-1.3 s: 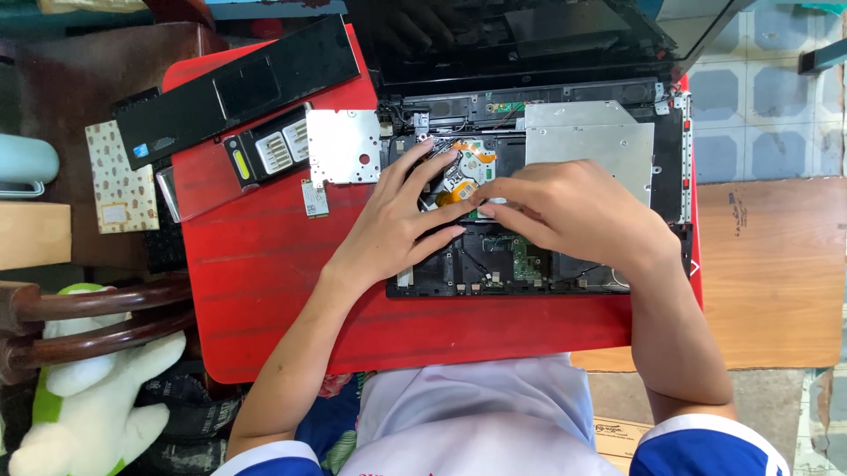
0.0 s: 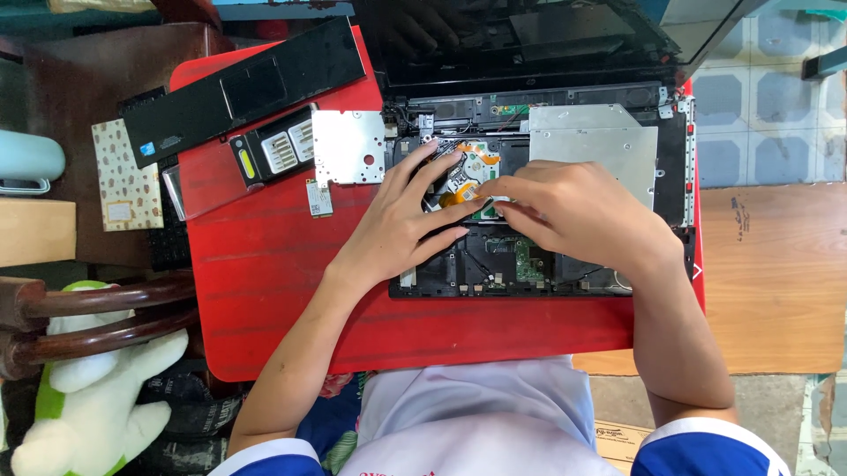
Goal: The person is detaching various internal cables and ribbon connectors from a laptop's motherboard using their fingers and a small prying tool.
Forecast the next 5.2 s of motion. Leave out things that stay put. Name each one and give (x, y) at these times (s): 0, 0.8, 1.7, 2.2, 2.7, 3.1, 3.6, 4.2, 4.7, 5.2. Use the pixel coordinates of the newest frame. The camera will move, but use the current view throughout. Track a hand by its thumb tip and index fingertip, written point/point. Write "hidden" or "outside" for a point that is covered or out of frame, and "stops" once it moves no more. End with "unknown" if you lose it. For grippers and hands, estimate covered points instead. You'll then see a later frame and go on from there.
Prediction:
small silver prying tool: hidden (511, 203) (513, 204) (513, 203) (514, 203) (516, 201) (519, 198) (524, 188) stops
right hand: (505, 207)/(480, 194) (507, 210)/(478, 187) (505, 210)/(476, 191) (492, 208)/(484, 196) (502, 208)/(475, 189) (492, 210)/(482, 194) (501, 206)/(482, 187) (511, 191)/(498, 172) stops

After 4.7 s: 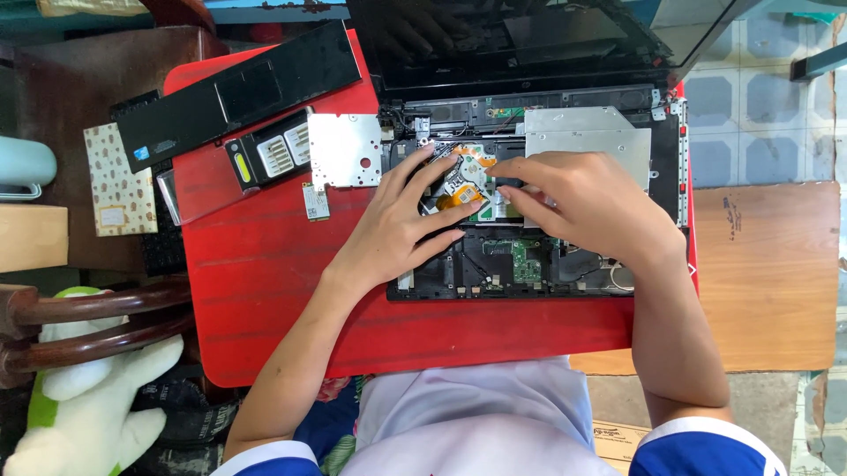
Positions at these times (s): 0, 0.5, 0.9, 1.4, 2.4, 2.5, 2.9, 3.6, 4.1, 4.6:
small silver prying tool: (521, 189) (521, 189) (522, 189) (526, 189) (508, 173) (508, 174) (509, 180) (513, 178) (504, 171) (513, 168)
left hand: (460, 229)/(480, 203) (460, 230)/(480, 204) (460, 230)/(480, 204) (461, 228)/(481, 203) (465, 233)/(481, 202) (465, 233)/(479, 202) (464, 233)/(480, 203) (466, 236)/(480, 200) (477, 249)/(489, 207) (475, 242)/(487, 207)
right hand: (506, 193)/(495, 173) (506, 192)/(493, 173) (507, 192)/(495, 174) (508, 192)/(494, 172) (491, 180)/(490, 160) (485, 188)/(488, 166) (500, 181)/(479, 153) (500, 178)/(484, 156) (498, 179)/(485, 161) (505, 170)/(489, 146)

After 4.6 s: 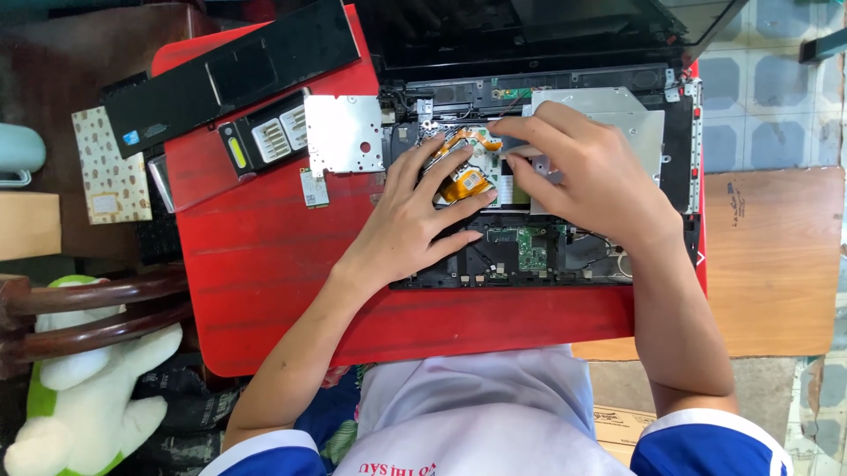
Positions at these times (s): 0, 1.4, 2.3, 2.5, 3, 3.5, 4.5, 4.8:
small silver prying tool: (521, 152) (526, 148) (526, 147) (524, 150) (523, 150) (522, 148) (523, 135) (525, 139)
right hand: (514, 154)/(497, 128) (508, 148)/(496, 112) (511, 144)/(496, 125) (510, 151)/(493, 120) (518, 151)/(491, 116) (506, 144)/(495, 125) (505, 135)/(503, 121) (511, 139)/(498, 111)

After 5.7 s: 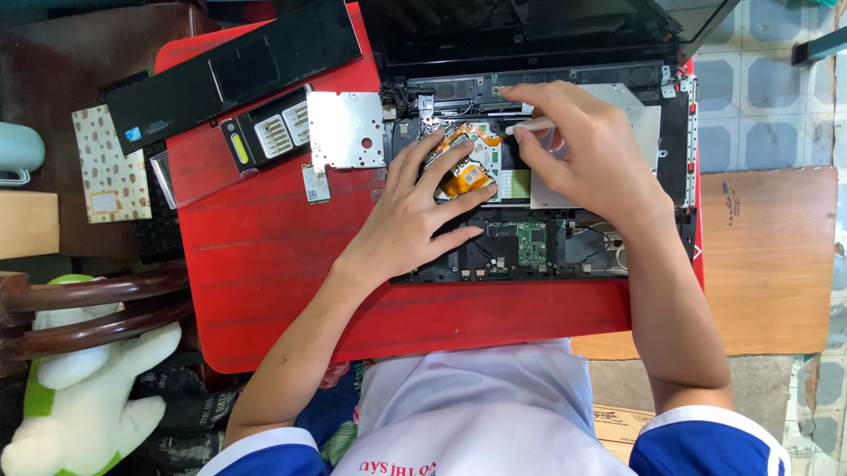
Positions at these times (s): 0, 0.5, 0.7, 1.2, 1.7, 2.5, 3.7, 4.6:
small silver prying tool: (532, 126) (527, 126) (532, 129) (530, 122) (529, 123) (533, 125) (512, 135) (512, 134)
right hand: (519, 130)/(507, 98) (506, 127)/(507, 117) (514, 126)/(503, 95) (516, 122)/(510, 87) (510, 122)/(506, 101) (514, 124)/(504, 76) (495, 132)/(491, 102) (499, 131)/(493, 101)

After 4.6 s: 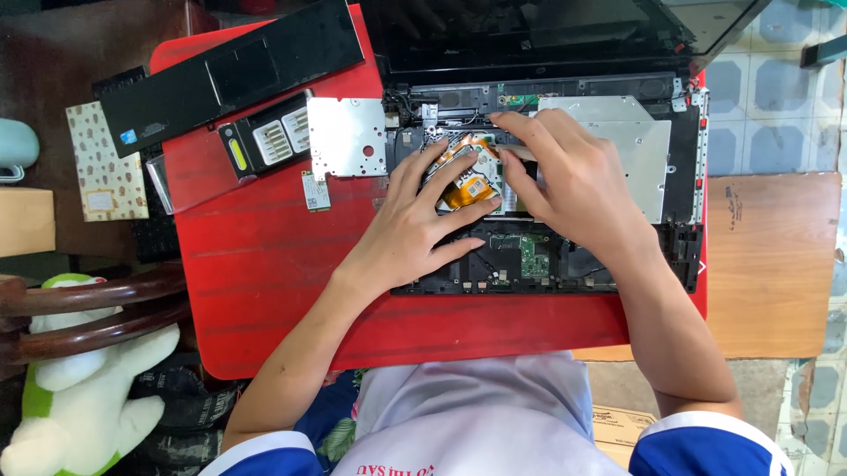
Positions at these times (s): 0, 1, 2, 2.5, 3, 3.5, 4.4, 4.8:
small silver prying tool: (519, 152) (513, 152) (511, 151) (512, 155) (515, 152) (515, 151) (491, 178) hidden
left hand: (483, 236)/(498, 199) (484, 247)/(498, 200) (441, 200)/(444, 182) (443, 203)/(442, 188) (448, 204)/(447, 188) (447, 206)/(447, 189) (445, 199)/(442, 183) (446, 200)/(447, 177)
right hand: (505, 149)/(500, 118) (510, 153)/(494, 115) (495, 156)/(495, 122) (497, 155)/(494, 134) (501, 153)/(499, 132) (499, 154)/(498, 132) (485, 177)/(473, 159) (478, 182)/(475, 168)

